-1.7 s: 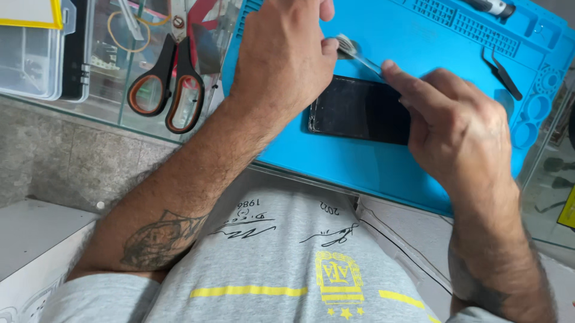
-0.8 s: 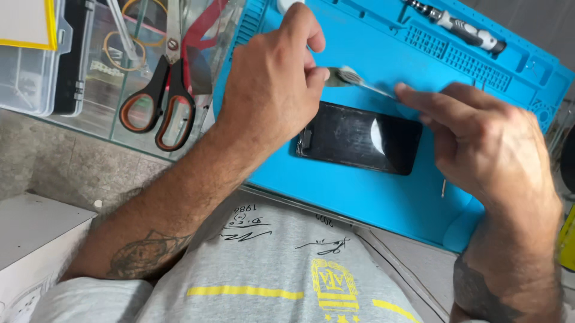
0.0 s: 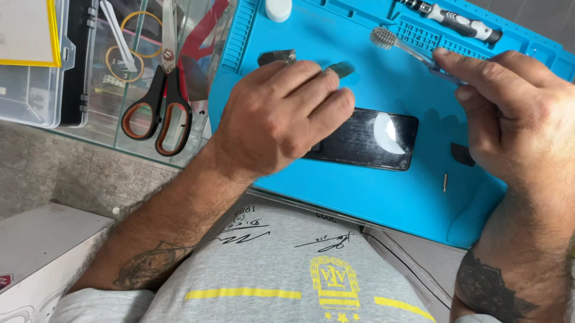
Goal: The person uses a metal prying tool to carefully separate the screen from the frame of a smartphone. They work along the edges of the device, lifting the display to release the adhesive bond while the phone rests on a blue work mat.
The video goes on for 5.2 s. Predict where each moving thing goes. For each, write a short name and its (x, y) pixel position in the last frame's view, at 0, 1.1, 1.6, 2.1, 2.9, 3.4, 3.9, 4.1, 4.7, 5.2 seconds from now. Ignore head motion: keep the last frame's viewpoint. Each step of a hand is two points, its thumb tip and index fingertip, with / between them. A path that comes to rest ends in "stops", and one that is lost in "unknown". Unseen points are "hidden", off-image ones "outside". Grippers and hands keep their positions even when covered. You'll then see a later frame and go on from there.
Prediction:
blue and clear toothbrush: (431, 65) (381, 84) (375, 87) (383, 80) (382, 78) (368, 90) (382, 77) (385, 75) (414, 63) (368, 85)
thin prying shim: (339, 70) (335, 67) (336, 63) (335, 64) (332, 65) (333, 63) (330, 66) (331, 67) (318, 59) (315, 70)
left hand: (338, 85)/(339, 103) (312, 70)/(309, 101) (308, 72)/(309, 102) (301, 72)/(307, 101) (295, 75)/(303, 103) (294, 80)/(302, 103) (297, 76)/(302, 103) (298, 76)/(302, 102) (312, 72)/(297, 54) (312, 77)/(296, 44)
right hand: (469, 82)/(444, 60) (410, 110)/(380, 87) (418, 102)/(387, 80) (411, 103)/(379, 84) (410, 105)/(375, 83) (416, 104)/(378, 79) (415, 105)/(376, 82) (416, 106)/(379, 80) (442, 80)/(421, 58) (413, 104)/(372, 82)

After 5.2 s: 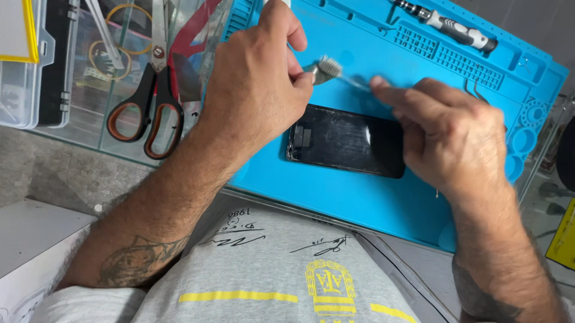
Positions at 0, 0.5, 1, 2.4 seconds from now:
blue and clear toothbrush: (372, 91) (367, 95) (500, 138) hidden
left hand: (316, 81)/(302, 47) (314, 85)/(301, 56) (317, 80)/(306, 60) (342, 209)/(341, 165)
right hand: (417, 112)/(376, 87) (414, 112)/(377, 85) (527, 185)/(524, 150) (460, 154)/(460, 160)

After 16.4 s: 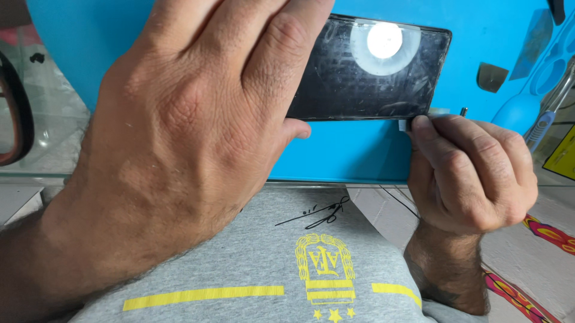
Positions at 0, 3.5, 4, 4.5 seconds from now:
thin prying shim: (422, 119) (377, 76) (364, 85) (392, 99)
black smartphone with cracked screen: (350, 69) hidden hidden (333, 64)
right hand: (421, 124)/(416, 127) (388, 64)/(397, 72) (385, 76)/(378, 85) (398, 91)/(392, 107)

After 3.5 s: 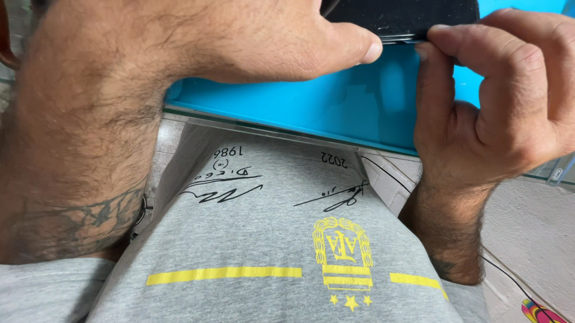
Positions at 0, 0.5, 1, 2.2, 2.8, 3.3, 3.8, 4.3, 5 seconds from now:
thin prying shim: (420, 42) (403, 54) (434, 72) (495, 89) (518, 86) (531, 72) (530, 48) (532, 43) (535, 38)
black smartphone with cracked screen: hidden hidden (367, 25) (401, 75) (423, 102) (418, 100) (384, 98) (390, 96) (389, 97)
right hand: (437, 26)/(446, 37) (432, 43)/(420, 54) (443, 63)/(433, 81) (473, 110)/(483, 94) (500, 89)/(505, 105) (514, 78)/(515, 97) (516, 53)/(519, 86) (516, 45)/(519, 82) (521, 45)/(512, 67)

